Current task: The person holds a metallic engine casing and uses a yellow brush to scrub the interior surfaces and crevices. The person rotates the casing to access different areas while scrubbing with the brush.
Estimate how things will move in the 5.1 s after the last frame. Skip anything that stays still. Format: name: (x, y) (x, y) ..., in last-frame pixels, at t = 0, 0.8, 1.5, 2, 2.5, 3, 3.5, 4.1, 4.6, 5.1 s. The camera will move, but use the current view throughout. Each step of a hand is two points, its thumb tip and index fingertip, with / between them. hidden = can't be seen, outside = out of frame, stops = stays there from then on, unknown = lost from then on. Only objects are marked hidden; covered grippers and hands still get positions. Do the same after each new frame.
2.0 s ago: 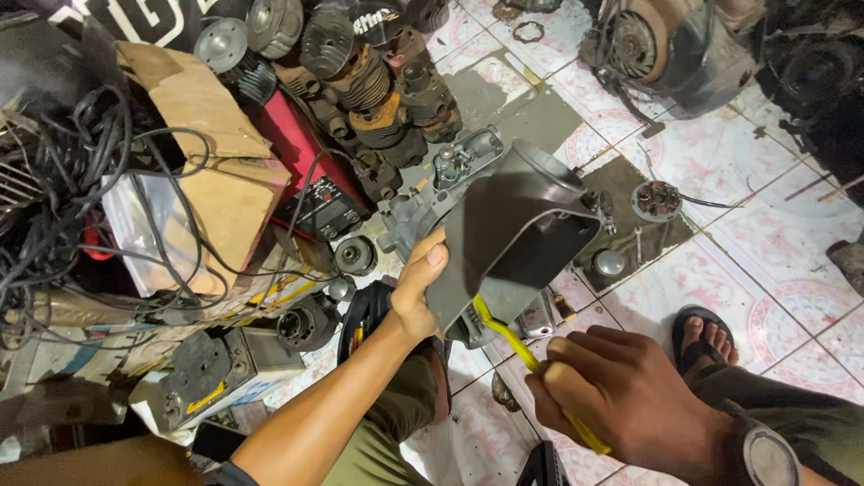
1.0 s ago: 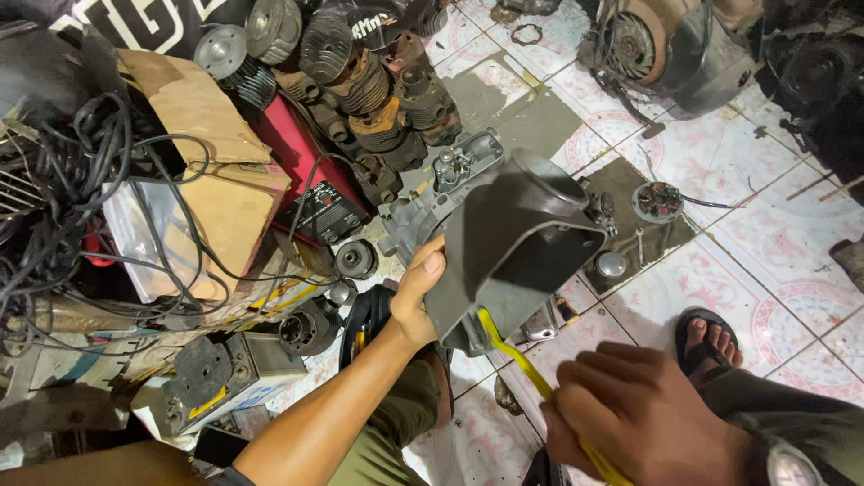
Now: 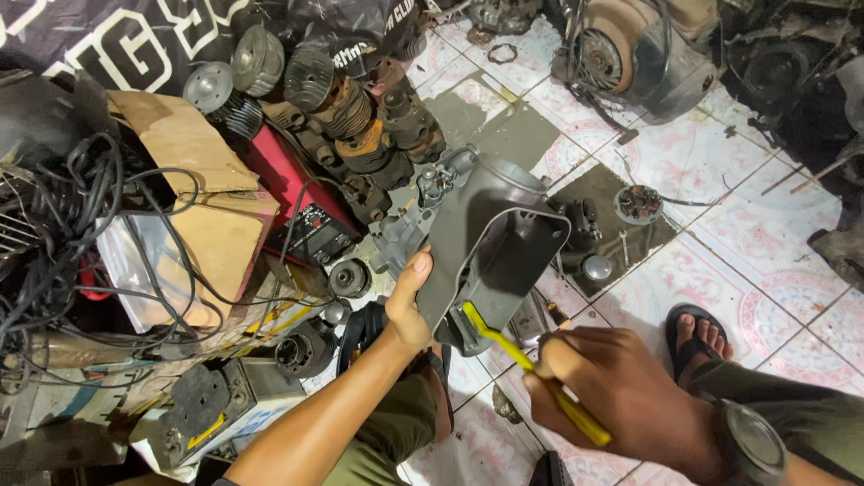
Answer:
gray metal engine casing: (489, 252) (502, 262) (511, 267) (510, 264) (511, 264) (506, 259) (502, 257) stops
yellow brush: (533, 370) (542, 389) (526, 392) (524, 394) (525, 389) (524, 389) (533, 398) (545, 392) (541, 390) (539, 384)
left hand: (424, 267)/(436, 253) (438, 267)/(466, 288) (438, 275)/(457, 289) (438, 270)/(476, 270) (437, 269)/(476, 264) (428, 265)/(481, 259) (421, 261)/(473, 244) (416, 255)/(470, 258) stops
right hand: (524, 384)/(561, 390) (530, 392)/(557, 402) (517, 393)/(538, 406) (516, 399)/(539, 406) (515, 394)/(543, 404) (513, 396)/(543, 408) (525, 402)/(556, 413) (537, 389)/(564, 404) (530, 398)/(564, 409) (529, 387)/(563, 402)

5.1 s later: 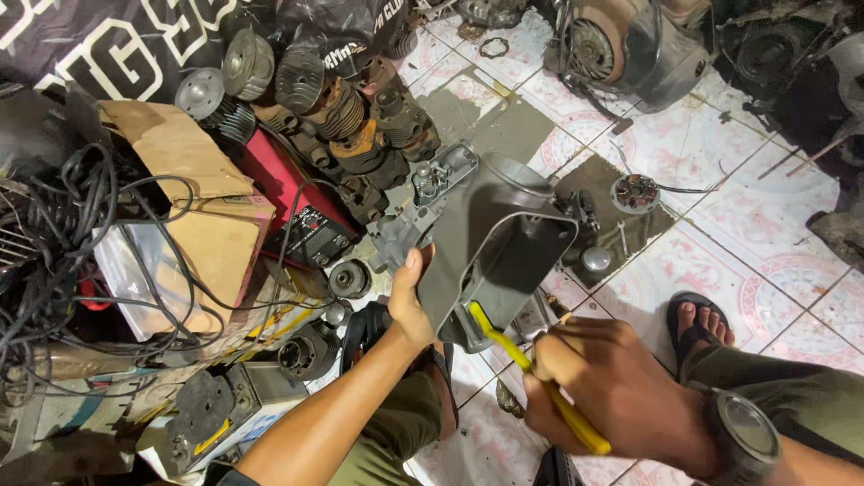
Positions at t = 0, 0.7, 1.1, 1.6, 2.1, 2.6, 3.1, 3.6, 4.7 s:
left hand: (415, 257)/(467, 246) (414, 254)/(460, 236) (418, 254)/(468, 239) (423, 256)/(462, 273) (425, 255)/(452, 278) (436, 257)/(475, 245) (433, 260)/(471, 250) (437, 260)/(478, 237) (436, 258)/(472, 234)
right hand: (526, 379)/(560, 392) (522, 382)/(550, 386) (524, 380)/(549, 383) (528, 377)/(552, 381) (528, 378)/(555, 383) (530, 376)/(559, 382) (533, 384)/(561, 386) (523, 378)/(554, 376) (529, 382)/(566, 387)

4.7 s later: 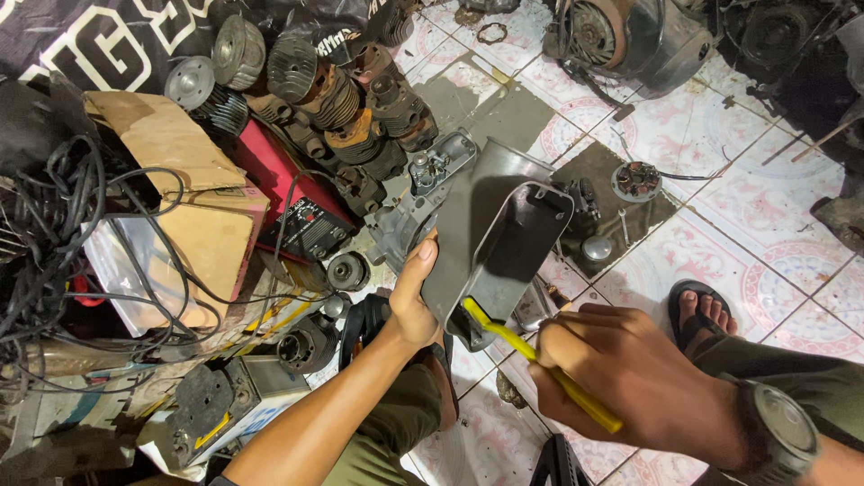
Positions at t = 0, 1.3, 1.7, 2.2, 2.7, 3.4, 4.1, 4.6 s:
right hand: (528, 376)/(566, 380) (539, 382)/(523, 359) (530, 374)/(522, 365) (534, 372)/(522, 362) (532, 379)/(524, 365) (529, 369)/(517, 352) (529, 369)/(548, 368) (536, 369)/(567, 383)

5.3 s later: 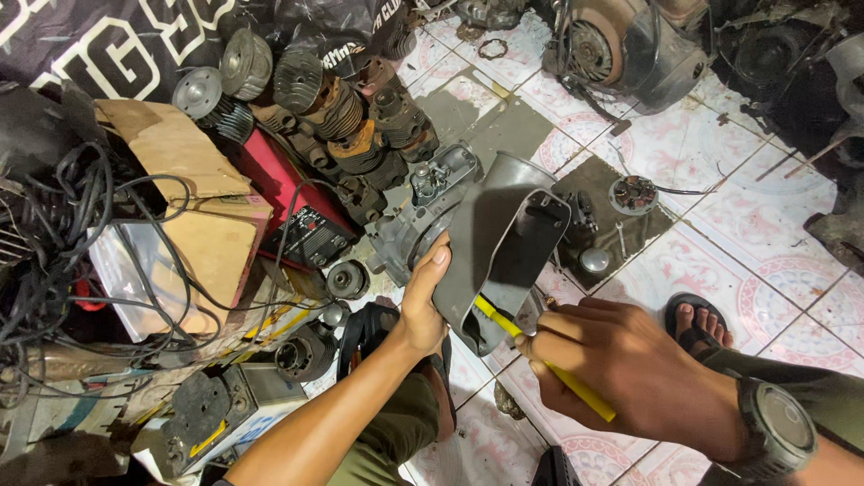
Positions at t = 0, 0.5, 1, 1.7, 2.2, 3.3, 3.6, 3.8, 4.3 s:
yellow brush: (543, 355) (547, 360) (550, 364) (546, 357) (556, 362) (549, 351) (562, 357) (560, 355) (564, 350)
left hand: (446, 256)/(484, 229) (445, 254)/(479, 231) (446, 257)/(476, 228) (443, 262)/(457, 239) (447, 257)/(465, 253) (446, 258)/(483, 242) (449, 260)/(482, 248) (454, 262)/(480, 247) (462, 263)/(493, 241)
right hand: (534, 370)/(550, 376) (535, 373)/(562, 385) (535, 369)/(563, 383) (532, 376)/(570, 381) (551, 360)/(577, 379) (538, 371)/(549, 364) (549, 368)/(575, 377) (547, 368)/(569, 376) (551, 372)/(554, 369)

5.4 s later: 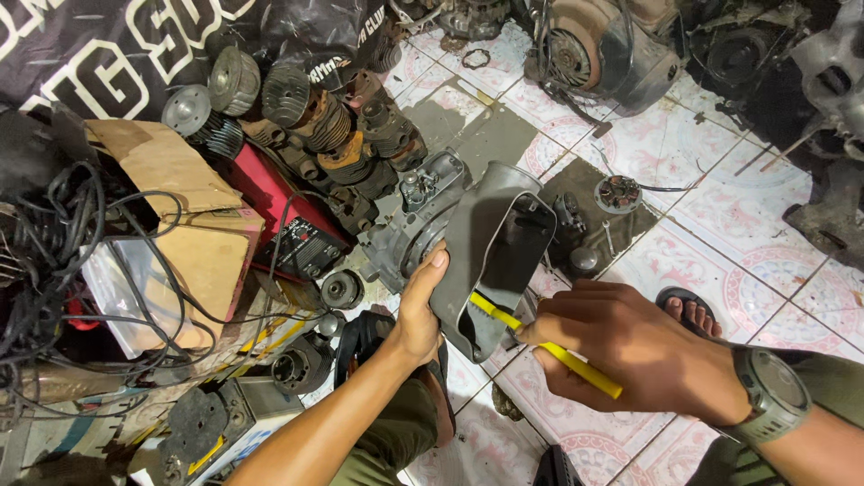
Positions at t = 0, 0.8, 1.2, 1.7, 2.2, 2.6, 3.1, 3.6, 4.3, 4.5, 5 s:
yellow brush: (544, 343) (555, 345) (548, 345) (550, 344) (544, 336) (549, 338) (566, 314) (575, 259) (564, 261) (572, 254) (555, 276)
left hand: (444, 263)/(472, 238) (444, 265)/(456, 243) (452, 265)/(481, 249) (447, 262)/(475, 243) (444, 262)/(472, 251) (443, 263)/(470, 246) (436, 258)/(462, 243) (431, 257)/(467, 248) (430, 258)/(472, 259) (433, 260)/(471, 272) (434, 262)/(464, 275)
right hand: (535, 364)/(526, 353) (543, 358)/(539, 357) (537, 360)/(528, 352) (537, 362)/(527, 353) (537, 359)/(519, 339) (542, 360)/(525, 344) (558, 339)/(542, 319) (571, 273)/(563, 261) (568, 282)/(580, 245) (576, 271)/(592, 241) (560, 292)/(580, 267)

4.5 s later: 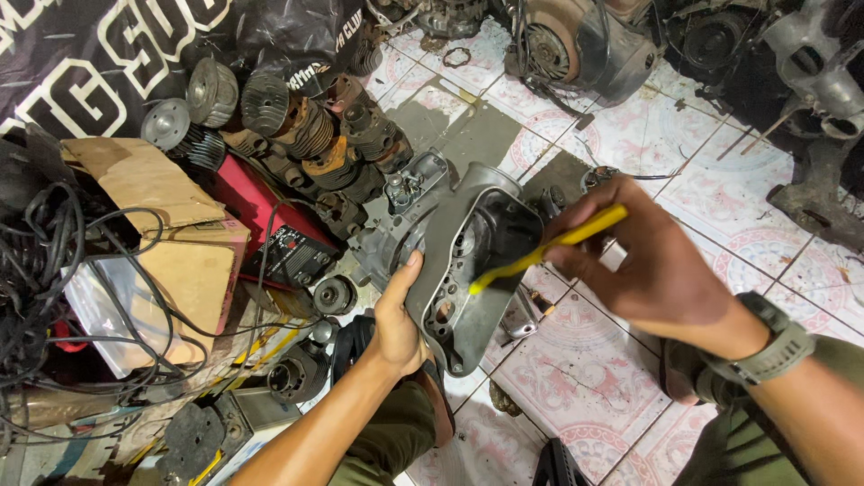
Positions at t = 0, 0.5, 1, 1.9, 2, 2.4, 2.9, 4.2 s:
yellow brush: (549, 248) (534, 271) (558, 255) (536, 324) (541, 315) (548, 301) (547, 328) (565, 252)
left hand: (417, 261)/(455, 272) (418, 263)/(449, 275) (416, 262)/(442, 281) (428, 265)/(465, 263) (428, 262)/(465, 265) (427, 261)/(466, 251) (430, 263)/(463, 249) (424, 266)/(456, 243)
right hand: (555, 265)/(569, 234) (540, 287)/(558, 261) (554, 270)/(571, 252) (519, 330)/(542, 347) (524, 324)/(539, 336) (531, 312)/(555, 314) (530, 340)/(550, 343) (556, 261)/(550, 263)

